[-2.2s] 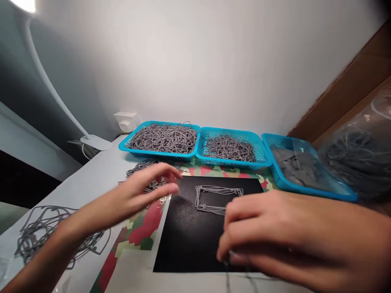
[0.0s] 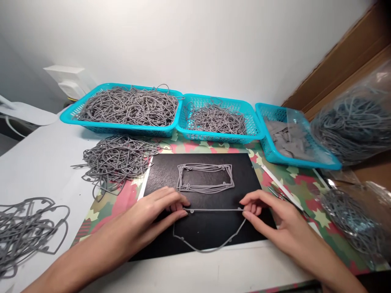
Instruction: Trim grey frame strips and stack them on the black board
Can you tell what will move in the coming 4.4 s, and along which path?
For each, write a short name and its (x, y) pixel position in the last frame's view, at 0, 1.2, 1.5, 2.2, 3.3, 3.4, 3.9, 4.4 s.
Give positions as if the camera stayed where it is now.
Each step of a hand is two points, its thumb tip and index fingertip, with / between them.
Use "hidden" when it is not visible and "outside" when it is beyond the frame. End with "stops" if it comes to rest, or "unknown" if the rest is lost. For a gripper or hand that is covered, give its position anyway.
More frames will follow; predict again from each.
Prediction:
grey frame strip: (209, 228) (211, 209) (208, 204) (208, 178) hidden hidden hidden hidden
grey frame strip: hidden hidden hidden hidden hidden (103, 145) (148, 185) (209, 221)
left hand: (182, 213)/(187, 214) (179, 199)/(179, 209) (176, 193)/(178, 203) (183, 169)/(179, 178) (108, 130)/(112, 138) (90, 112)/(98, 121) (149, 136)/(150, 146) (182, 258)/(201, 262)
right hand: (245, 210)/(242, 209) (238, 199)/(238, 201) (238, 197)/(235, 194) (229, 169)/(233, 174) (233, 168)/(235, 167) (233, 168)/(234, 167) (226, 196)/(225, 171) (240, 221)/(226, 224)

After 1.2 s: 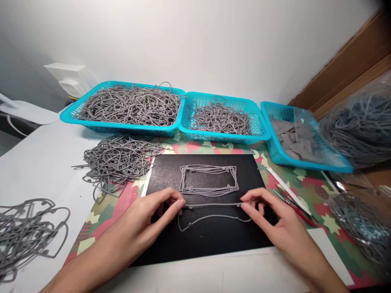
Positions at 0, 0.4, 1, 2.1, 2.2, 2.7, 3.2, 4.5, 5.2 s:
grey frame strip: (214, 213) (211, 208) (211, 181) hidden hidden hidden hidden hidden hidden
grey frame strip: hidden hidden hidden hidden (102, 147) (148, 199) (213, 228) (209, 180) hidden
left hand: (182, 203)/(180, 212) (178, 197)/(180, 206) (185, 172)/(181, 181) (108, 130)/(113, 139) (88, 112)/(97, 121) (149, 141)/(150, 153) (185, 271)/(205, 276) (179, 176)/(184, 175) (124, 140)/(118, 140)
right hand: (243, 203)/(242, 205) (243, 201)/(239, 197) (233, 171)/(237, 177) (237, 170)/(238, 168) (237, 170)/(238, 169) (231, 202)/(229, 174) (246, 229)/(231, 231) (233, 169)/(236, 173) (248, 161)/(246, 164)

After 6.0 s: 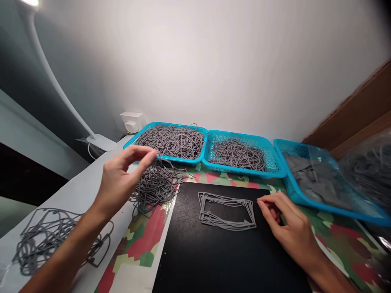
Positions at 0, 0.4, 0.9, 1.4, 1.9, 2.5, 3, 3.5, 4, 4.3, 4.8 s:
grey frame strip: (159, 173) (170, 164) (242, 246) (243, 268) (237, 280) (243, 279) (240, 256) (240, 258) (240, 255) (240, 252) (239, 251)
grey frame strip: hidden hidden (214, 291) (209, 248) (198, 223) stops
left hand: (159, 157)/(158, 159) (155, 132)/(155, 135) (241, 226)/(243, 234) (208, 291)/outside (211, 247)/(201, 258) (213, 269)/(202, 267) (209, 249)/(210, 248) (207, 242)/(210, 246) (209, 243)/(209, 251) (210, 239)/(207, 244) (209, 237)/(207, 242)
right hand: (261, 203)/(258, 205) (263, 205)/(259, 207) (237, 289)/(223, 245) outside/(272, 289) (254, 240)/(257, 242) (260, 242)/(271, 253) (264, 241)/(263, 242) (263, 237)/(266, 246) (262, 237)/(263, 243) (263, 235)/(264, 243) (264, 233)/(264, 239)

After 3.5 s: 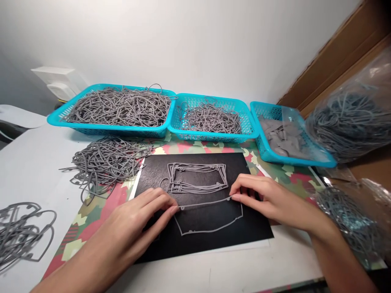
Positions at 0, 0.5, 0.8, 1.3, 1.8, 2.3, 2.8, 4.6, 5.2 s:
grey frame strip: (208, 216) (208, 214) (208, 212) (208, 211) (206, 206) (203, 195) (199, 177) hidden hidden
grey frame strip: (161, 194) (161, 194) (161, 194) (161, 194) (161, 194) (161, 194) (161, 194) hidden (169, 221)
left hand: (173, 211)/(178, 213) (177, 211)/(178, 217) (177, 207)/(177, 211) (176, 205)/(176, 210) (180, 204)/(172, 205) (179, 182)/(172, 187) (179, 164)/(173, 169) unknown
right hand: (231, 194)/(234, 202) (230, 195)/(232, 199) (230, 193)/(232, 199) (231, 191)/(233, 196) (230, 188)/(232, 193) (225, 174)/(226, 177) (220, 164)/(221, 168) (220, 179)/(220, 185) (187, 230)/(182, 216)

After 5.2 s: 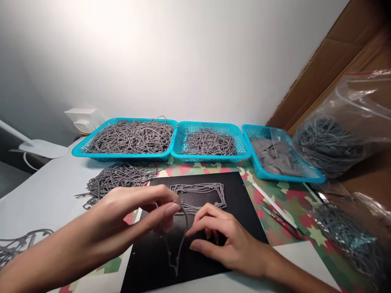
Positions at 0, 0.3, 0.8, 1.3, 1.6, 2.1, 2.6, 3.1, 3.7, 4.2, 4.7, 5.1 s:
grey frame strip: (175, 238) (176, 230) (196, 210) (197, 213) (196, 209) (197, 198) (199, 198) hidden hidden hidden hidden hidden
left hand: (175, 208)/(172, 219) (177, 198)/(172, 218) (176, 188)/(175, 204) (180, 202)/(176, 219) (177, 191)/(175, 208) (178, 190)/(176, 201) (180, 191)/(177, 195) (179, 192)/(181, 192) (193, 215)/(188, 210) (173, 196)/(175, 188) (134, 181)/(132, 182) (124, 167)/(126, 170)
right hand: (190, 251)/(185, 238) (187, 245)/(188, 240) (217, 197)/(221, 200) (215, 204)/(213, 205) (218, 198)/(217, 202) (216, 184)/(222, 191) (218, 185)/(222, 190) (219, 182)/(223, 184) (213, 194)/(210, 191) (215, 198)/(212, 198) (219, 199)/(215, 200) (222, 198)/(216, 200)

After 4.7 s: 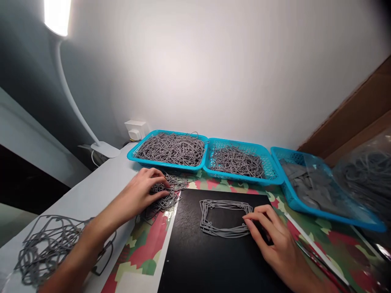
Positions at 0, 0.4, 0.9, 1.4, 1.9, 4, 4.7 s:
grey frame strip: hidden (165, 190) outside (233, 262) (230, 254) hidden hidden
left hand: (171, 188)/(167, 188) (171, 175)/(169, 177) (236, 268)/(243, 273) (211, 243)/(216, 241) (207, 233)/(202, 235) (153, 171)/(154, 176) (182, 131)/(181, 133)
right hand: (249, 222)/(244, 222) (253, 221)/(246, 222) outside/(228, 281) (245, 252)/(247, 261) (254, 244)/(252, 249) (260, 221)/(258, 214) (258, 225)/(256, 219)

